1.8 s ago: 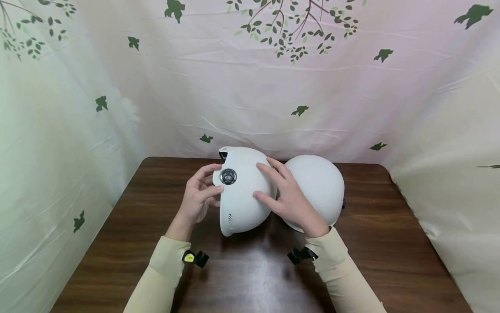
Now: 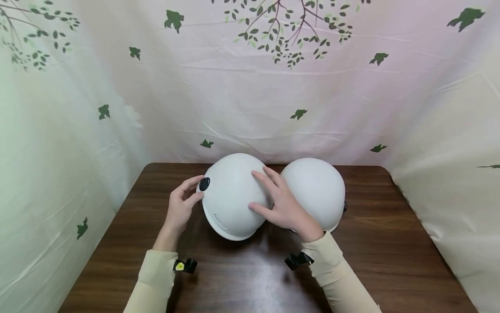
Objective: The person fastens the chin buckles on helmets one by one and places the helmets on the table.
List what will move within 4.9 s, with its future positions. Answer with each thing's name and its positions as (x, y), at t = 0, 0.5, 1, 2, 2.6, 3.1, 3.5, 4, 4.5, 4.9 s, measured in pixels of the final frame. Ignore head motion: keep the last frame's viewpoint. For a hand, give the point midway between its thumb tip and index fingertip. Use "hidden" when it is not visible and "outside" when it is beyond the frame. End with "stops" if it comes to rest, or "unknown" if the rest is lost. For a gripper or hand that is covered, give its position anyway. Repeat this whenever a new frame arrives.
left hand: (205, 184) (203, 186) (204, 188) (220, 195) (229, 197) (231, 194) (229, 190) (235, 186) (275, 198) (287, 204)
right hand: (255, 190) (255, 192) (254, 195) (251, 198) (256, 195) (289, 178) (310, 182) stops

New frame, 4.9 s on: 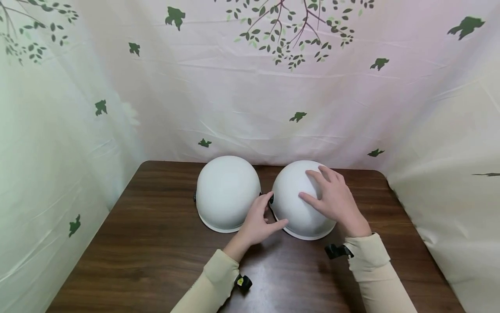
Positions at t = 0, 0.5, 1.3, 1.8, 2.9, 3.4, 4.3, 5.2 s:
white helmet: (306, 200) (307, 200) (307, 200) (308, 199) (305, 195) (306, 193) (304, 191) (304, 190)
left hand: (284, 206) (289, 207) (288, 203) (289, 200) (286, 194) (284, 194) (283, 187) (286, 182)
right hand: (310, 184) (310, 184) (310, 184) (312, 181) (316, 179) (321, 177) (326, 176) (331, 175)

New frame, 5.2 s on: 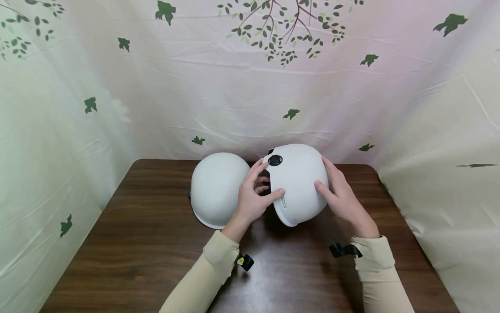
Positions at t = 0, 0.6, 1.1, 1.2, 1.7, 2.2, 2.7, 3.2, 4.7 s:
left hand: (280, 177) (284, 174) (287, 174) (288, 174) (293, 175) (291, 178) (276, 178) (270, 180) (269, 185)
right hand: (324, 170) (321, 173) (311, 175) (309, 175) (309, 174) (316, 171) (328, 167) (335, 169) (341, 185)

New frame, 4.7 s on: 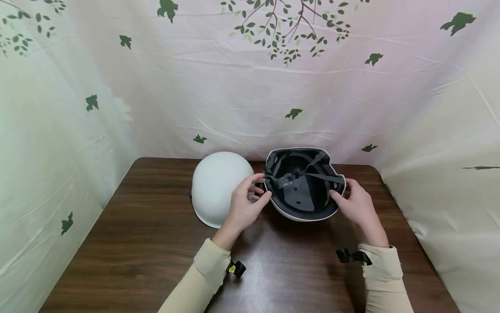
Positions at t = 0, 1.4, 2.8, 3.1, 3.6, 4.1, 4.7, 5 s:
left hand: (271, 185) (269, 184) (272, 175) (274, 172) (276, 168) (274, 166) (276, 161) (276, 161)
right hand: (343, 185) (281, 169) (290, 176) (293, 176) (298, 176) (299, 171) stops

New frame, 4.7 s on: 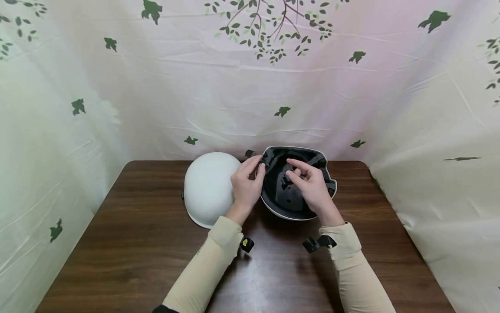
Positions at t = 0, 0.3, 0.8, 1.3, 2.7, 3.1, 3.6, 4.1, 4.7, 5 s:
left hand: (266, 160) (266, 159) (265, 158) (268, 160) (274, 163) (272, 163) (275, 165) (277, 170) stops
right hand: (292, 166) (290, 166) (290, 165) (286, 172) (287, 170) (289, 167) (290, 168) (291, 167) (285, 172) (285, 174)

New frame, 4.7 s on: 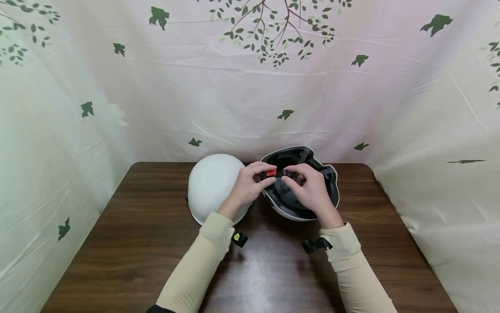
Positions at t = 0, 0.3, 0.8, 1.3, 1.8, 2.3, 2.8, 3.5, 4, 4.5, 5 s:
left hand: (280, 174) (280, 174) (280, 176) (279, 175) (279, 176) (280, 175) (281, 176) (284, 177) (286, 176) (285, 176) (280, 184)
right hand: (288, 174) (287, 176) (284, 179) (283, 178) (283, 178) (281, 179) (281, 180) (284, 182) (286, 178) (288, 180) (300, 178)

